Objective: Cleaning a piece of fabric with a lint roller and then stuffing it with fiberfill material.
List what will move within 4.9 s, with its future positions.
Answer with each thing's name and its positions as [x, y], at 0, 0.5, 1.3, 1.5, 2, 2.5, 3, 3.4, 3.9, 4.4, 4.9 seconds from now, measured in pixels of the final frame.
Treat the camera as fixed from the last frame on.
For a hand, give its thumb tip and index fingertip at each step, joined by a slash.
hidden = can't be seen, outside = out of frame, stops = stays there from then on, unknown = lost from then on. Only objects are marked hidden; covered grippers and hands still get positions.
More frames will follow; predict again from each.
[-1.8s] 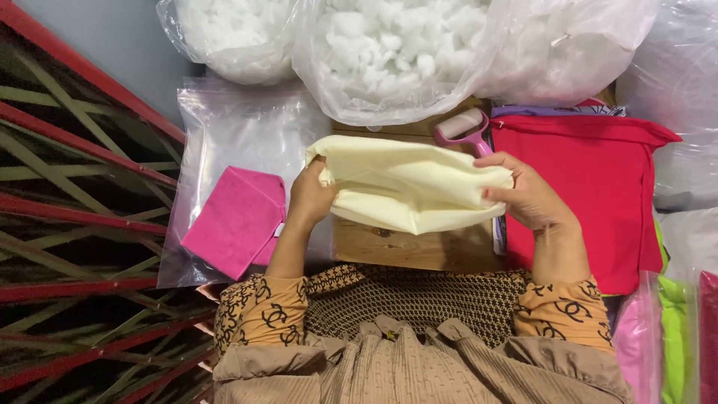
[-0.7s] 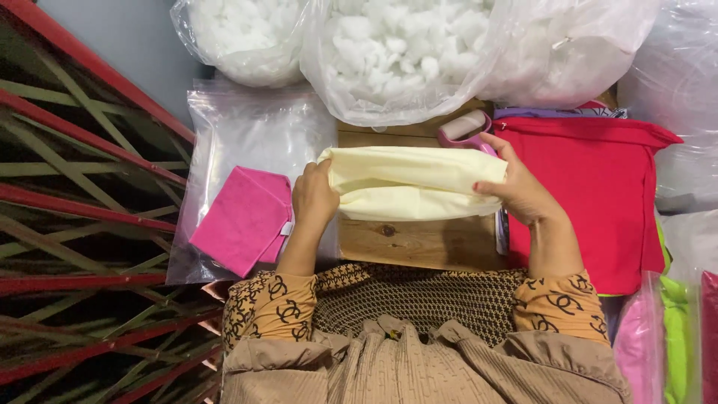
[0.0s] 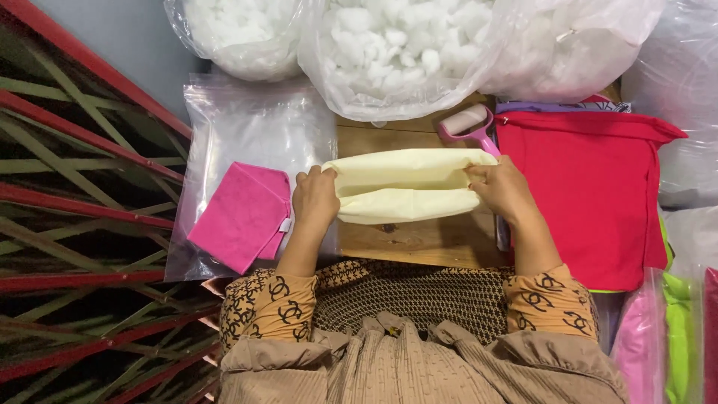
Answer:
cream fabric pouch: [408, 186] [400, 200] [405, 208] [406, 207] [403, 206] [406, 205] [402, 193] [404, 195] [409, 204] stops
left hand: [327, 191]/[332, 178] [338, 207]/[339, 199] [347, 209]/[350, 206] [361, 201]/[363, 201] [351, 212]/[354, 214] [375, 214]/[364, 201] [353, 199]/[359, 200] [371, 232]/[358, 222] [375, 214]/[358, 215] [361, 211]/[357, 216] [353, 209]/[358, 189]
right hand: [474, 188]/[468, 176] [451, 209]/[455, 175] [453, 220]/[452, 208] [446, 214]/[439, 199] [447, 220]/[439, 188] [441, 215]/[437, 190] [454, 215]/[444, 201] [450, 224]/[452, 208] [446, 214]/[448, 200] [445, 225]/[446, 222] [442, 226]/[433, 175]

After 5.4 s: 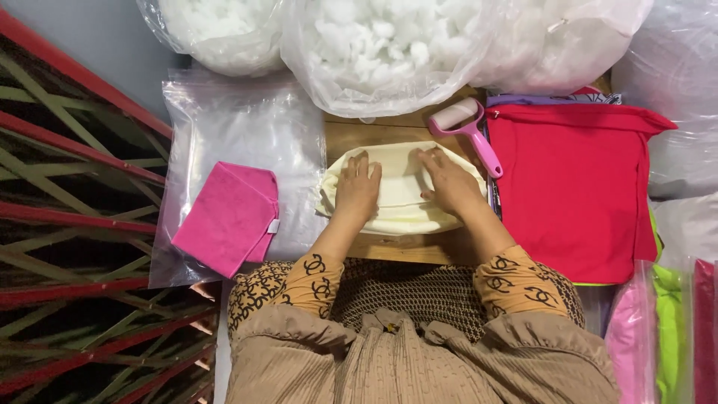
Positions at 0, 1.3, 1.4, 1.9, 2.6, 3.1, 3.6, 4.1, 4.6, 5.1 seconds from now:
cream fabric pouch: [401, 189] [408, 198] [410, 199] [372, 88] stops
white fiberfill clump: hidden hidden hidden hidden [424, 25] outside outside outside outside outside
left hand: [371, 206]/[376, 166] [387, 210]/[378, 188] [405, 200]/[398, 175] [395, 56]/outside [395, 51]/[390, 40] [412, 43]/[412, 0] outside outside outside [376, 2]/outside
right hand: [427, 195]/[420, 157] [433, 217]/[424, 180] [426, 206]/[420, 173] [414, 43]/outside [430, 63]/[441, 43] [433, 42]/[441, 6] outside outside outside outside

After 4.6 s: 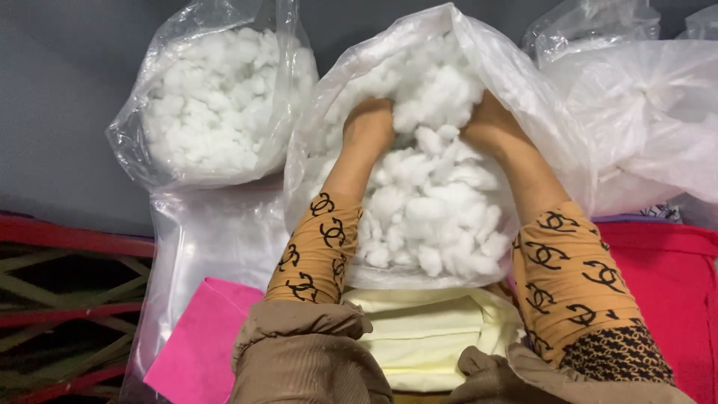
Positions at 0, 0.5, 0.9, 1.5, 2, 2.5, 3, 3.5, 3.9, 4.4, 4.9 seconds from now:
white fiberfill clump: [432, 99] [439, 112] [409, 158] [409, 158] [400, 184] [409, 188] [400, 202] [393, 210] [384, 205] [374, 209] [385, 216]
left hand: [387, 130]/[386, 117] [394, 162]/[392, 129] [390, 197]/[384, 145] [400, 209]/[383, 173] [405, 204]/[390, 177] [376, 193]/[377, 186] [377, 203]/[376, 195] [381, 218]/[383, 197] [354, 207]/[357, 187] [363, 214]/[371, 197] [371, 219]/[374, 206]
right hand: [457, 131]/[467, 100] [464, 144]/[474, 90] [424, 176]/[426, 124] [422, 168]/[432, 131] [410, 203]/[402, 184] [449, 187]/[448, 175] [438, 188]/[427, 176] [415, 198]/[409, 182] [428, 207]/[422, 189] [427, 221]/[420, 206] [415, 216]/[409, 203]

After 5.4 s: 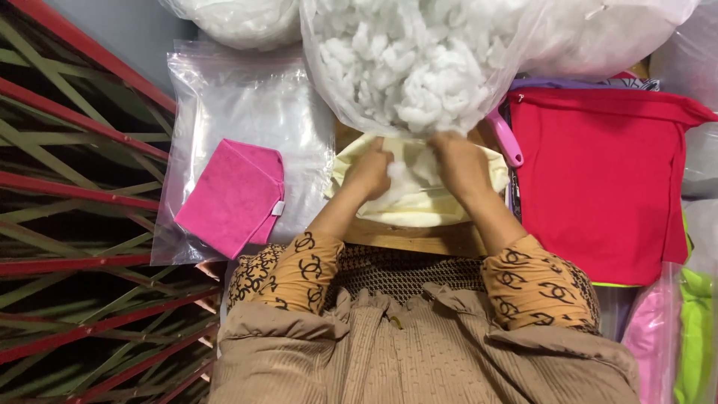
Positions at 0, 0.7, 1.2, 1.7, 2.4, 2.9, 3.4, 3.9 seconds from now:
white fiberfill clump: [408, 175] [407, 172] [422, 166] [415, 171] [399, 176] [406, 177] [429, 169] [426, 165]
left hand: [386, 179]/[392, 167] [398, 156]/[392, 154] [388, 160]/[386, 156] [377, 161]/[383, 153] [370, 162]/[374, 157] [390, 185]/[394, 166] [399, 161]/[407, 156] [418, 174]/[419, 151]
right hand: [438, 155]/[430, 146] [416, 182]/[414, 156] [468, 162]/[461, 152] [466, 176]/[459, 161] [430, 173]/[427, 163] [424, 174]/[422, 166] [450, 167]/[436, 151] [436, 167]/[426, 142]

